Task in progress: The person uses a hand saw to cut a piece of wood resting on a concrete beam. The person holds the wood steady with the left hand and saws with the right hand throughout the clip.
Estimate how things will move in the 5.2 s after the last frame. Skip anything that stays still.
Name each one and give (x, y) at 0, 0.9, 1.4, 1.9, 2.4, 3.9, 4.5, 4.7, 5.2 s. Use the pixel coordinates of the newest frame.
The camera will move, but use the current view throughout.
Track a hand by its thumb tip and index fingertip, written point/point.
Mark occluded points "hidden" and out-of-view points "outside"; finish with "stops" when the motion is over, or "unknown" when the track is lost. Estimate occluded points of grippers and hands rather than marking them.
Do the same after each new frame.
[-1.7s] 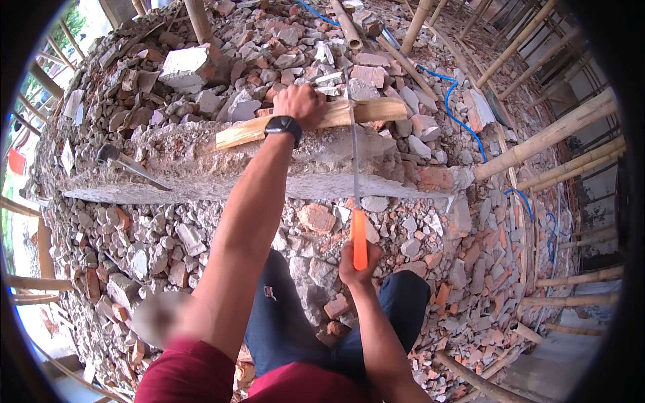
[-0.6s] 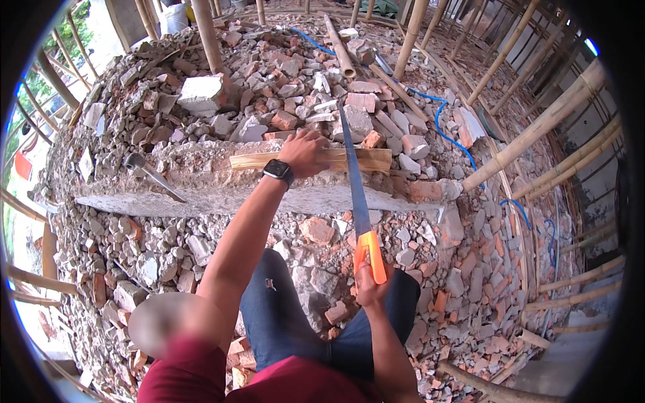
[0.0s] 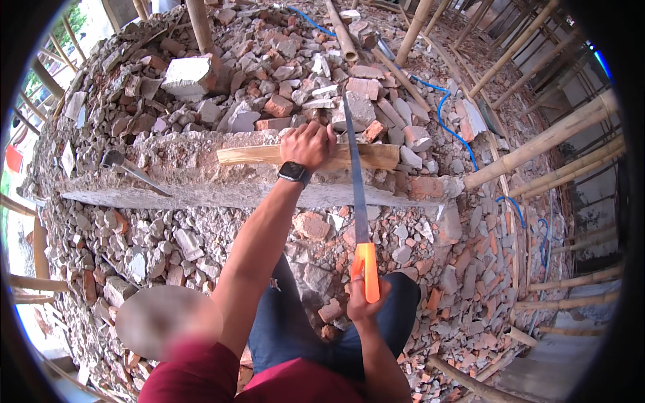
hand saw with orange handle: (361, 212) (365, 221) (359, 216) (367, 212) (371, 183) (373, 207) (381, 222) (377, 226) (389, 176)
piece of wood: (309, 155) (306, 156) (305, 158) (306, 156) (307, 155) (308, 175) stops
left hand: (328, 127)/(322, 136) (323, 124)/(317, 138) (321, 126)/(316, 139) (323, 128)/(318, 139) (320, 128)/(312, 131) (313, 167)/(314, 145) (313, 178)/(315, 139) (314, 183)/(315, 143) (319, 175)/(315, 143)
right hand: (356, 271)/(354, 279) (363, 292)/(367, 289) (360, 282)/(356, 284) (375, 278)/(371, 283) (386, 224)/(379, 233) (390, 268)/(396, 294) (401, 292)/(406, 316) (402, 298)/(407, 323) (403, 239)/(414, 273)

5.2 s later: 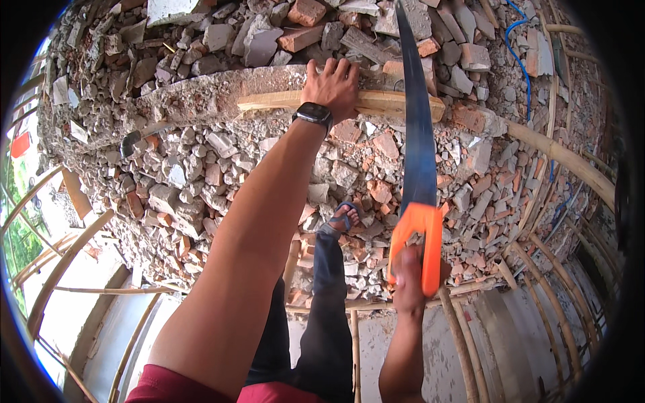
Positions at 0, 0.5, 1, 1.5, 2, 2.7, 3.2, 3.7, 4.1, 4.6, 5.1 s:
hand saw with orange handle: (420, 166) (393, 84) (399, 85) (399, 204) (403, 133) (400, 88) (405, 212) (400, 129) (398, 154) (393, 122) (396, 160)
left hand: (355, 101)/(353, 65) (357, 88)/(358, 65) (356, 90)/(358, 65) (356, 105)/(355, 61) (352, 108)/(352, 64) (354, 88)/(355, 66) (353, 101)/(351, 66) (350, 105)/(353, 60) (354, 109)/(355, 63) (349, 88)/(353, 68) (354, 85)/(352, 61)
right hand: (403, 246)/(402, 266) (390, 138)/(388, 155) (394, 135)/(390, 153) (389, 281)/(380, 285) (397, 199)/(393, 218) (395, 145)/(399, 167) (400, 298)/(400, 312) (396, 178)/(392, 196) (388, 218)/(382, 234) (381, 196)/(378, 204) (388, 231)/(389, 248)

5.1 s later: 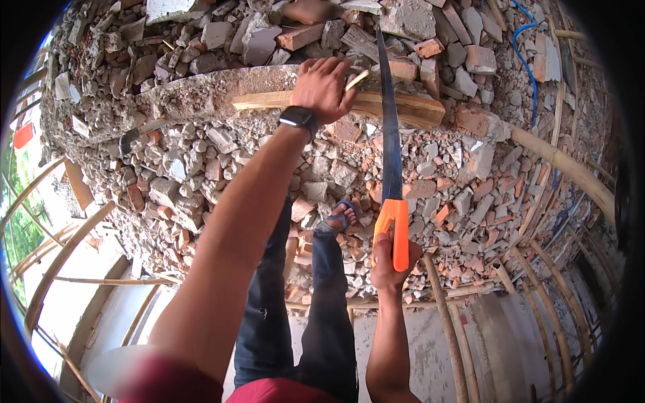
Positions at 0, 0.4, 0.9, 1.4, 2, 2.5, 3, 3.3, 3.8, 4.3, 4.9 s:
hand saw with orange handle: (392, 163) (395, 145) (387, 177) (376, 182) (372, 192) (369, 158) (371, 149) (369, 161) (385, 146) (372, 214) (387, 135)
small thin wooden stick: (356, 81) (363, 79) (356, 88) (352, 103) (351, 99) (348, 96) (350, 98) (355, 98) stops
left hand: (351, 85)/(351, 61) (353, 80)/(345, 70) (346, 87)/(340, 67) (345, 94)/(338, 67) (343, 91)/(338, 65) (342, 91)/(335, 63) (342, 91)/(335, 63) (348, 91)/(339, 63) (347, 88)/(338, 61) (347, 91)/(336, 61) (348, 88)/(341, 60)
right hand: (381, 236)/(381, 252) (380, 227)/(379, 240) (370, 254)/(374, 265) (361, 246)/(362, 254) (360, 256)/(361, 250) (346, 233)/(350, 235) (341, 232)/(353, 213) (342, 242)/(352, 226) (363, 217)/(358, 226) (352, 277)/(357, 266) (360, 218)/(359, 224)

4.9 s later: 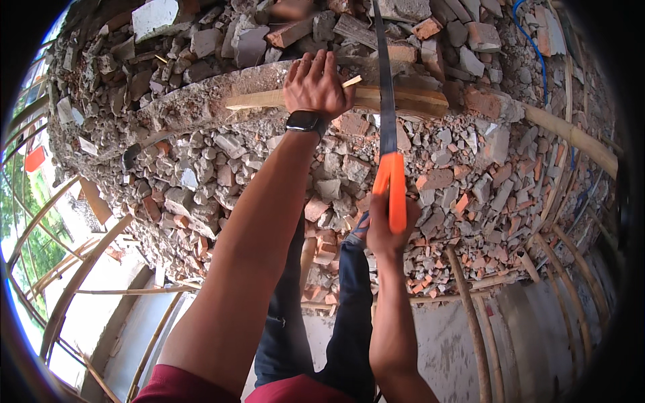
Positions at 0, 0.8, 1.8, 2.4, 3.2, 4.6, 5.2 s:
hand saw with orange handle: (388, 123) (385, 122) (376, 188) (376, 190) (369, 195) (358, 140) (367, 188)
small thin wooden stick: (351, 83) (349, 83) (339, 80) (341, 82) (339, 77) hidden (332, 79)
left hand: (341, 79)/(329, 50) (344, 78)/(326, 49) (338, 79)/(320, 51) (336, 78)/(321, 53) (335, 73)/(320, 49) (327, 71)/(319, 50) (332, 75)/(317, 48)
right hand: (368, 214)/(369, 220) (365, 189)/(368, 206) (356, 261)/(359, 265) (360, 244)/(363, 250) (353, 254)/(358, 253) (342, 226)/(346, 224) (352, 256)/(357, 242)

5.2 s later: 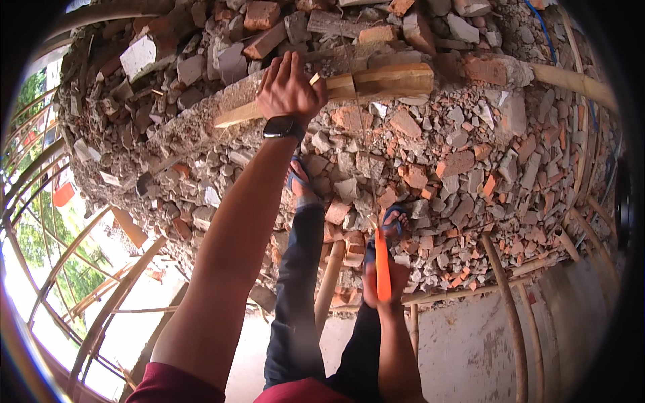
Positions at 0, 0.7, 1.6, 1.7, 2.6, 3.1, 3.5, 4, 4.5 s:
hand saw with orange handle: (371, 183) (381, 191) (374, 173) (369, 162) (388, 165) (383, 133) (399, 149) (398, 109) (384, 78)
piece of wood: (324, 90) (315, 94) (320, 86) (320, 72) (315, 66) stops
small thin wooden stick: (314, 79) (321, 74) (309, 47) (302, 30) (295, 29) (295, 26) (295, 26) (288, 25) (290, 25)
left hand: (313, 74)/(292, 51) (315, 69)/(298, 51) (311, 52)/(301, 58) (307, 44)/(298, 55) (299, 44)/(298, 55) stops
right hand: (362, 257)/(366, 242) (367, 252)/(379, 235) (365, 258)/(370, 272) (361, 250)/(368, 266) (380, 265)/(383, 280) (380, 225)/(391, 241) (399, 240)/(398, 231) (404, 206)/(414, 201) (399, 180)/(407, 195)

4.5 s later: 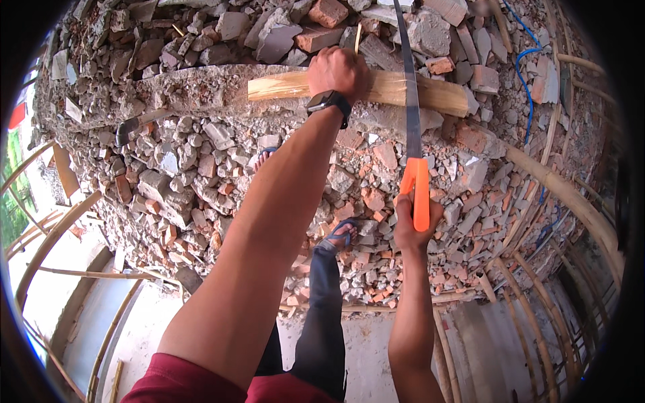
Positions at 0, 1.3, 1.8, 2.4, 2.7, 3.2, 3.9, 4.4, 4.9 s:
hand saw with orange handle: (413, 126) (415, 114) (412, 129) (411, 184) (411, 192) (417, 188) (401, 181) stops
left hand: (355, 57)/(349, 63) (354, 58)/(350, 66) (349, 57)/(344, 65) (351, 55)/(343, 61) (348, 58)/(342, 63) (347, 54)/(341, 61) (349, 53)/(338, 57) (343, 53)/(334, 56) (349, 52)/(342, 54)
right hand: (397, 208)/(398, 221) (403, 189)/(410, 209) (405, 203)/(405, 218) (395, 248)/(396, 251) (394, 258)/(402, 244) (403, 254)/(411, 239) (386, 257)/(388, 272) stops

